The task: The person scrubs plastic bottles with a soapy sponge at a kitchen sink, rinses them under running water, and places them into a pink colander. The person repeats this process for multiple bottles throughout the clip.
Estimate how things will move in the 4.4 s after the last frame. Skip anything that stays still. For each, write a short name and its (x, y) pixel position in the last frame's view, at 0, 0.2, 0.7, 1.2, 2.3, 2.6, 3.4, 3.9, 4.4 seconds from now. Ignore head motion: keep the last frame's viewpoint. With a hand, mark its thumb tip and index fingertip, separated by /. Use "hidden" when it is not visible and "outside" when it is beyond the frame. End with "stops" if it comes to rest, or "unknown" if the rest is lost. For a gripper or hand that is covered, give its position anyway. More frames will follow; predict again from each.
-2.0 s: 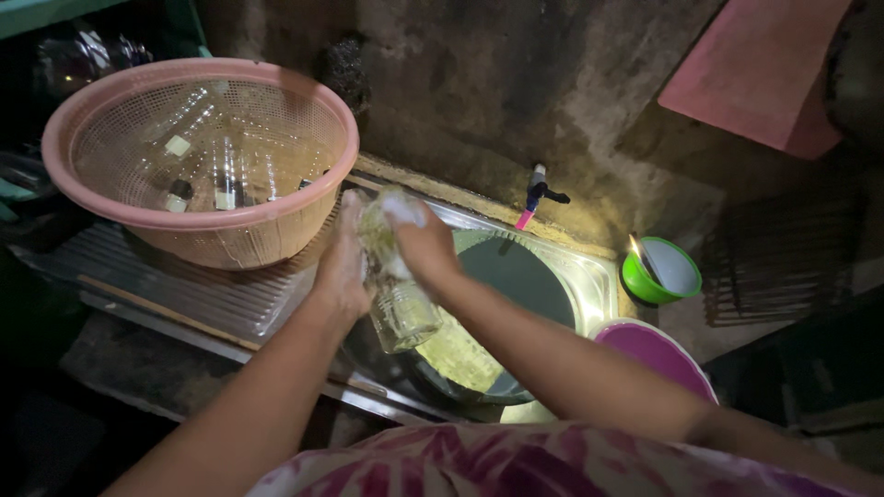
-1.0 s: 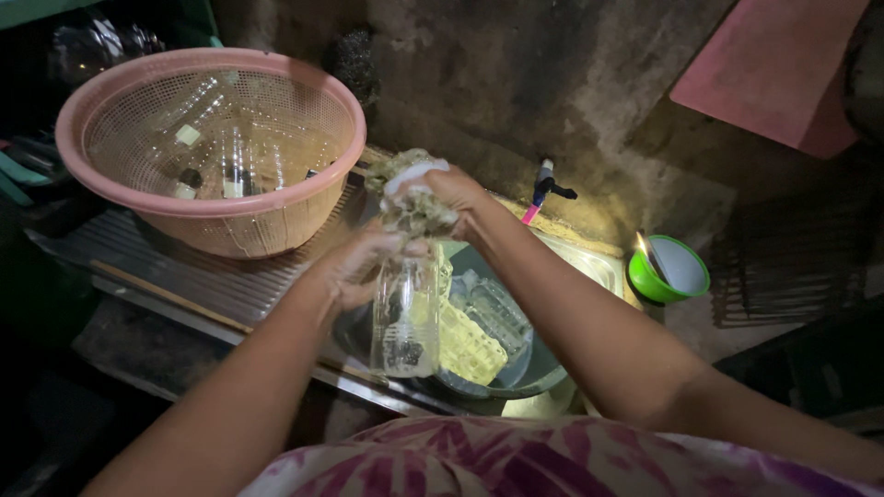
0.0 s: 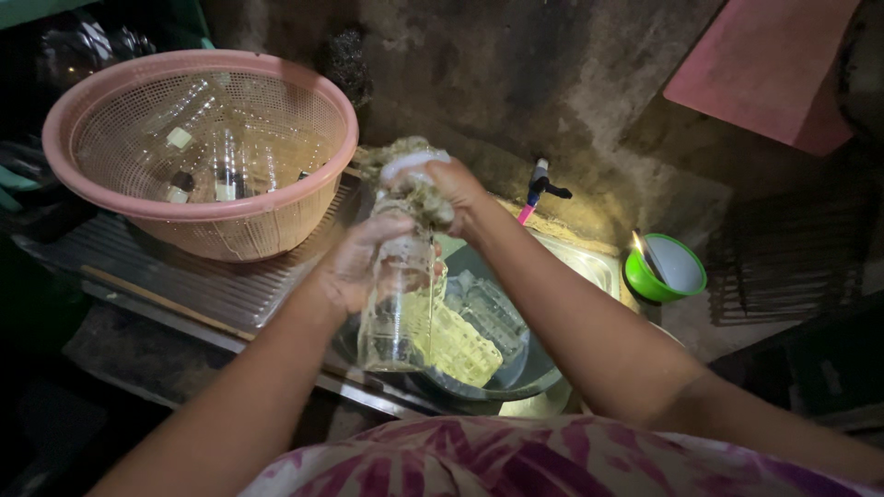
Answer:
soapy green scrubbing sponge: (412, 182) (405, 188) (402, 183) (372, 226) (402, 199) (390, 196) (398, 192) (301, 245) (335, 246)
clear plastic bottle: (399, 294) (396, 304) (392, 300) (383, 275) (385, 290) (380, 307) (392, 287) (332, 281) (352, 280)
left hand: (415, 228)/(428, 220) (438, 247)/(421, 216) (430, 242)/(402, 198) (342, 192)/(358, 201) (365, 196)/(407, 214) (421, 252)/(398, 229) (377, 195)/(402, 214) (315, 194)/(339, 193) (316, 194)/(341, 194)
right hand: (399, 176)/(388, 166) (404, 179)/(403, 158) (405, 176)/(408, 151) (385, 219)/(372, 203) (383, 182)/(367, 181) (393, 185)/(388, 178) (395, 191)/(383, 189) (294, 274)/(304, 219) (327, 270)/(338, 214)

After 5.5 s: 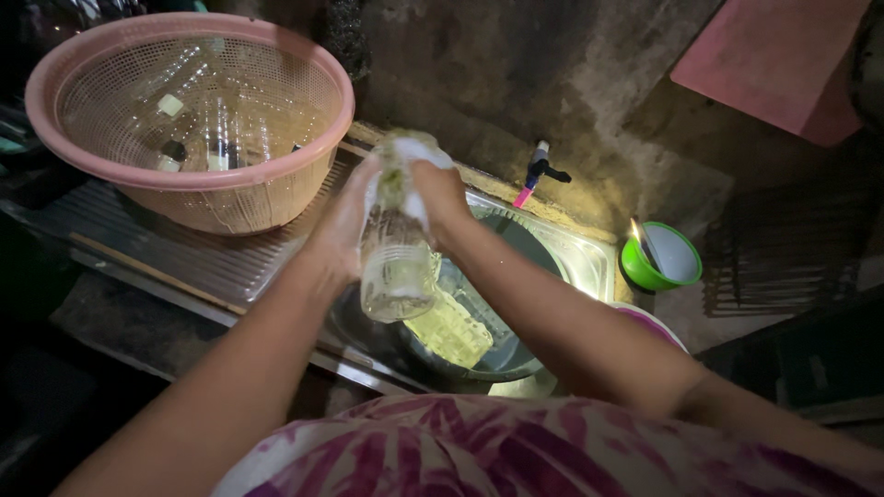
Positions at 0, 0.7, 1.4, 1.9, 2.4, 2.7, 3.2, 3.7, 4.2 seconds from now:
soapy green scrubbing sponge: (403, 173) (377, 206) (480, 275) (476, 299) (414, 167) (317, 108) (272, 95) (265, 92) (268, 130)
clear plastic bottle: (396, 251) (390, 251) (492, 307) (491, 320) (484, 330) stops
left hand: (371, 157)/(406, 176) (329, 159)/(372, 158) (456, 260)/(465, 274) (462, 264)/(466, 283) (370, 171)/(372, 164) (316, 148)/(288, 115) (277, 150)/(242, 94) (281, 143)/(248, 103) (315, 170)/(315, 171)
right hand: (409, 165)/(398, 156) (379, 218)/(376, 194) (480, 280)/(471, 263) (478, 300)/(477, 286) (412, 164)/(415, 143) (312, 136)/(321, 81) (269, 133)/(270, 65) (276, 125)/(265, 70) (261, 137)/(267, 137)

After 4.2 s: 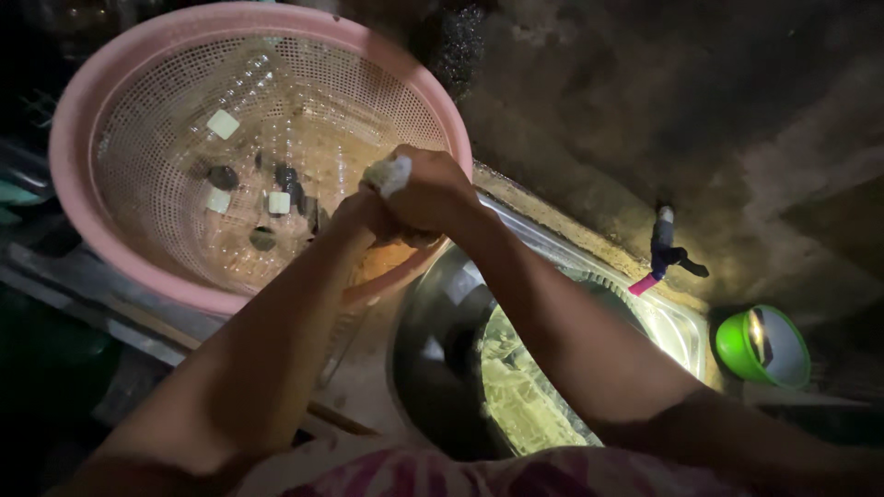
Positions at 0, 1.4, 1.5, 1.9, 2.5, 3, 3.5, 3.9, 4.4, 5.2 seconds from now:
soapy green scrubbing sponge: (385, 175) (531, 185) (544, 185) (595, 265) (668, 325) (573, 310) (583, 282) (579, 241) (563, 214) (583, 195)
ribbed clear plastic bottle with label: hidden (415, 184) (421, 187) (474, 213) (548, 320) (533, 347) (529, 331) (562, 369) (568, 407) (583, 444)
left hand: (416, 209)/(410, 203) (355, 185)/(363, 149) (356, 193)/(367, 154) (405, 158)/(408, 158) (554, 239)/(548, 231) (520, 275)/(511, 238) (518, 254)/(498, 215) (554, 285)/(569, 287) (628, 365)/(569, 285) (670, 410)/(637, 312)
right hand: (378, 186)/(380, 182) (536, 165)/(532, 158) (544, 163)/(536, 158) (592, 243)/(564, 243) (642, 350)/(651, 301) (576, 303)/(574, 266) (587, 275)/(568, 246) (562, 235)/(536, 208) (557, 208)/(559, 181) (586, 188)/(548, 177)

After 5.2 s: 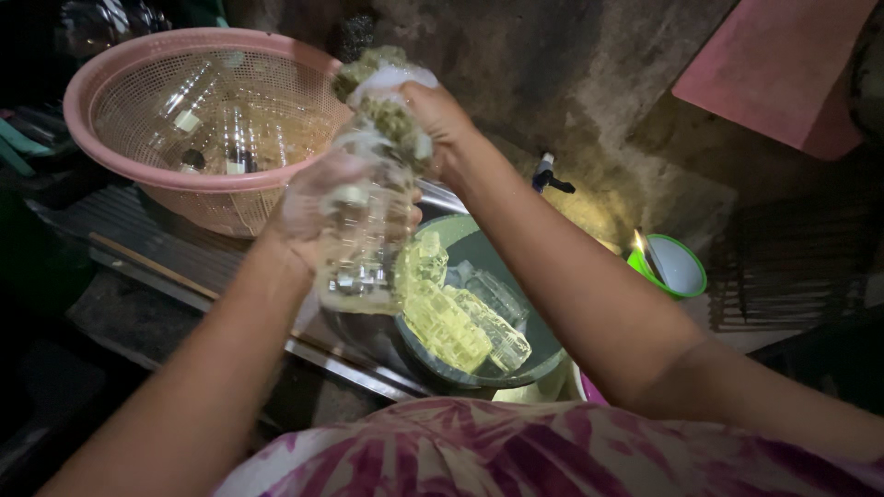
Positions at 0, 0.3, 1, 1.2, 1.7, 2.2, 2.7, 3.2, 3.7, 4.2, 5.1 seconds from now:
soapy green scrubbing sponge: (384, 104) (379, 104) (363, 113) (363, 119) (304, 191) (336, 181) (350, 149) (334, 162) (274, 198) (319, 189) (355, 144)
ribbed clear plastic bottle with label: (366, 232) (366, 229) (356, 237) (350, 245) (323, 233) (321, 216) (342, 224) (344, 227) (312, 178) (331, 183) (332, 164)
left hand: (382, 168)/(401, 151) (407, 188)/(379, 163) (385, 182)/(385, 165) (364, 166)/(379, 160) (276, 134)/(317, 152) (261, 130)/(326, 143) (311, 127)/(354, 146) (308, 144)/(342, 149) (285, 132)/(314, 133) (278, 129)/(314, 134) (325, 126)/(338, 139)
right hand: (380, 96)/(357, 93) (370, 95)/(376, 76) (363, 106)/(349, 92) (366, 115)/(354, 104) (302, 228)/(305, 176) (328, 185)/(326, 155) (343, 141)/(334, 137) (337, 151)/(332, 144) (299, 239)/(280, 210) (323, 234)/(326, 176) (342, 126)/(348, 109)

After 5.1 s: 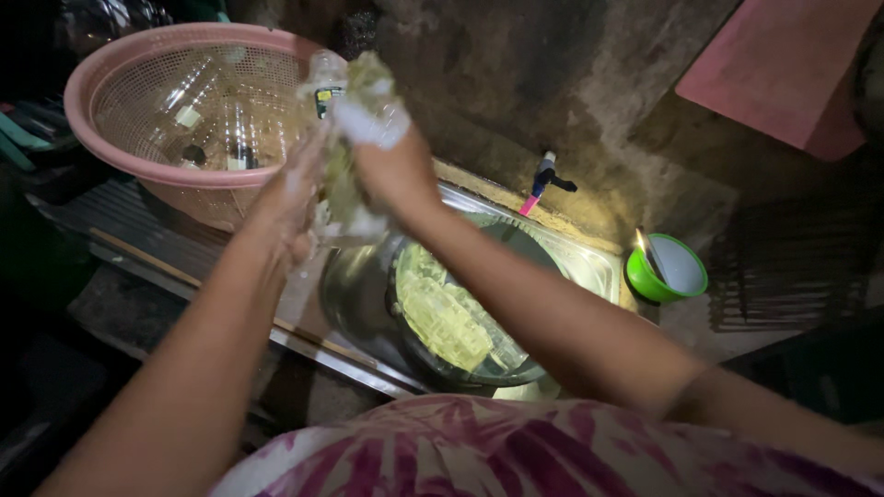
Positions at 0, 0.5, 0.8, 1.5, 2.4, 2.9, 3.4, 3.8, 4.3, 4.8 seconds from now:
soapy green scrubbing sponge: (359, 138) (355, 118) (369, 110) (394, 114) (384, 245) (461, 272) (464, 291) (453, 286) (451, 318) (451, 318)
ribbed clear plastic bottle with label: (336, 159) (371, 218) (341, 209) (362, 222) (394, 270) (484, 314) (484, 316) (481, 316) (487, 338) (487, 338)
left hand: (329, 120)/(342, 134) (354, 167)/(315, 126) (344, 137)/(370, 132) (384, 163)/(387, 135) (362, 193)/(376, 199) (435, 252)/(443, 271) (447, 252)/(448, 265) (427, 248)/(429, 260) (406, 242)/(390, 233) (358, 122)/(299, 23)
right hand: (346, 120)/(352, 103) (351, 112)/(352, 102) (366, 95)/(353, 107) (381, 106)/(365, 101) (399, 236)/(382, 222) (444, 271)/(447, 256) (454, 284)/(461, 275) (444, 275)/(448, 257) (424, 288)/(421, 258) (361, 147)/(403, 63)

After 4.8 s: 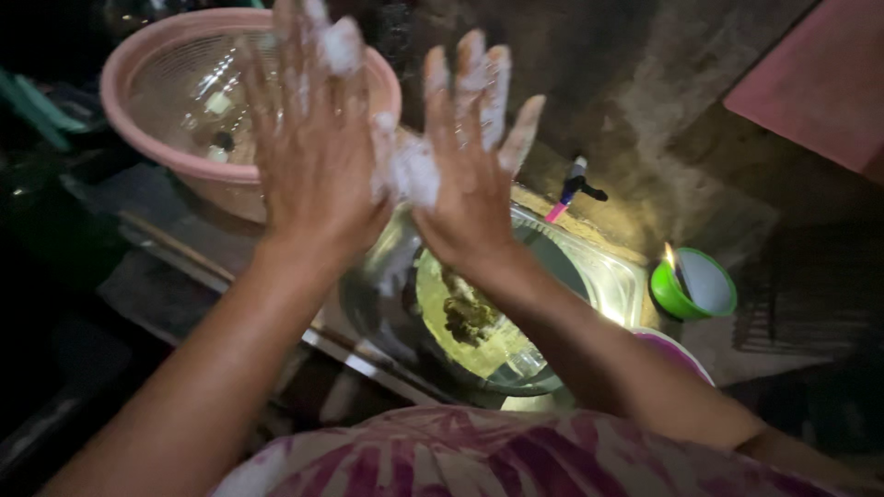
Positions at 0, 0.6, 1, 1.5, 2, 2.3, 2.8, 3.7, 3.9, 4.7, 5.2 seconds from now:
clear plastic bottle with black and yellow label: hidden hidden hidden hidden hidden hidden (289, 159) (261, 100) (297, 102) (406, 193) (399, 229)
left hand: (393, 125)/(339, 21) (364, 135)/(304, 8) (314, 174)/(238, 42) (265, 115)/(204, 18) (230, 94)/(171, 7) (231, 100)/(224, 97) (273, 214)/(276, 219) (280, 88)/(276, 33) (292, 80)/(273, 25) (357, 133)/(383, 130) (384, 161)/(399, 171)
right hand: (394, 149)/(444, 64) (371, 134)/(405, 40) (333, 151)/(331, 44) (279, 120)/(284, 25) (233, 86)/(230, 9) (242, 111)/(250, 72) (269, 209)/(273, 207) (277, 19)/(288, 14) outside (382, 157)/(395, 124) (402, 202)/(409, 175)

